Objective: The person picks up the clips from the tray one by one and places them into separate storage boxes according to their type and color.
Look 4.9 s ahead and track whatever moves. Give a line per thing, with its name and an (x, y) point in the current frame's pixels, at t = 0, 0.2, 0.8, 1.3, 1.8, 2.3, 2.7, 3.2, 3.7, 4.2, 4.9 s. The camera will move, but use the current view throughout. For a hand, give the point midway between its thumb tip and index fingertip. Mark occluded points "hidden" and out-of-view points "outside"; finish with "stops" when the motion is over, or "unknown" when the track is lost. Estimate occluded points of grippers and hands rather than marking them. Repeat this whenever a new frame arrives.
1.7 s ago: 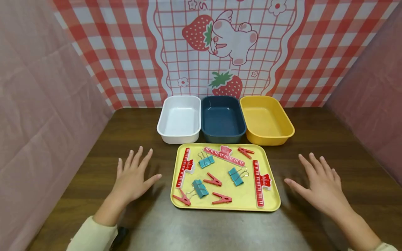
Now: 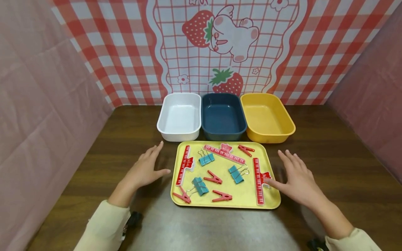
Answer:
long red music clip: (259, 181) (259, 181) (259, 181) (259, 181) (259, 181) (258, 181) (257, 180) (261, 173) (263, 166) (266, 156) (272, 148)
left hand: (171, 156) (172, 157) (175, 158) (179, 162) stops
right hand: (275, 164) (272, 166) (266, 173) (264, 178) (262, 179) (262, 180) (262, 179) (266, 173) (268, 165) (271, 155) (277, 148)

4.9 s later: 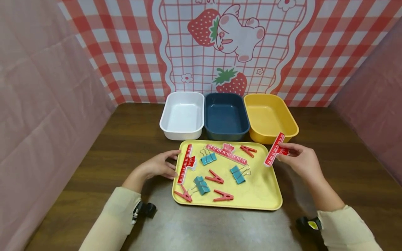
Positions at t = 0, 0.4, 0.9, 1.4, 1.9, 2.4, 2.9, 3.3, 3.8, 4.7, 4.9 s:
long red music clip: (275, 149) (276, 146) (276, 143) (277, 138) (279, 132) (280, 128) (280, 125) (278, 122) (277, 119) (273, 116) (270, 127)
right hand: (280, 150) (281, 146) (281, 143) (282, 138) (284, 131) (285, 128) (285, 125) (283, 122) (281, 118) (278, 116) (278, 116)

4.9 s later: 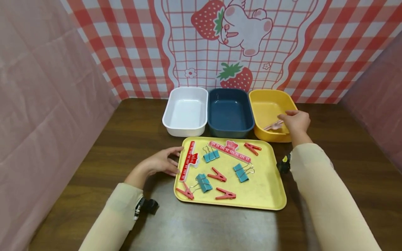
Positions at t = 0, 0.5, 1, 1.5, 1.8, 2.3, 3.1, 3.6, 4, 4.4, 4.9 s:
right hand: (285, 113) (289, 111) (291, 114) (293, 116) (293, 118) (293, 122) (286, 129) (279, 131) (272, 133) (264, 138) (258, 144)

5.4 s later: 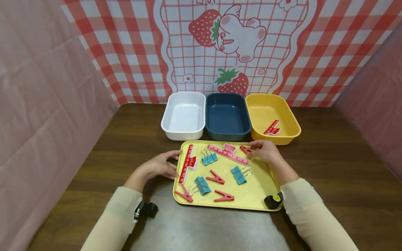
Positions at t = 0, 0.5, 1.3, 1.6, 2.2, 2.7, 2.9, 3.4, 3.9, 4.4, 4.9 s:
red clothespin: (246, 150) (246, 149) (245, 147) (245, 144) (245, 137) (244, 133) (244, 131) (242, 127) (240, 125) (238, 121) (235, 118)
right hand: (251, 149) (251, 150) (251, 147) (251, 145) (250, 137) (249, 134) (249, 132) (247, 129) (245, 126) (243, 123) (239, 119)

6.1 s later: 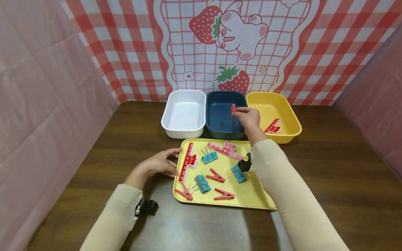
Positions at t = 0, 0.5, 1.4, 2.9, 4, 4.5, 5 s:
red clothespin: (234, 109) (223, 126) stops
right hand: (237, 111) (240, 109) (236, 111) (226, 133) (222, 152) (218, 162) (215, 172)

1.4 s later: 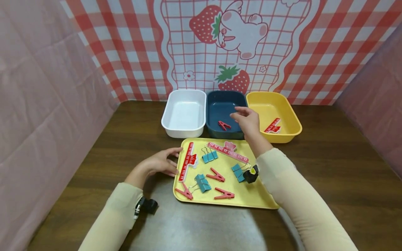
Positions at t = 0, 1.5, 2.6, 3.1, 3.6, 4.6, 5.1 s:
red clothespin: (217, 176) (217, 176) (217, 176) (217, 176) (217, 176) (215, 173) (215, 168)
right hand: (236, 111) (226, 133) (222, 152) (218, 162) (215, 172) (219, 174) (219, 169)

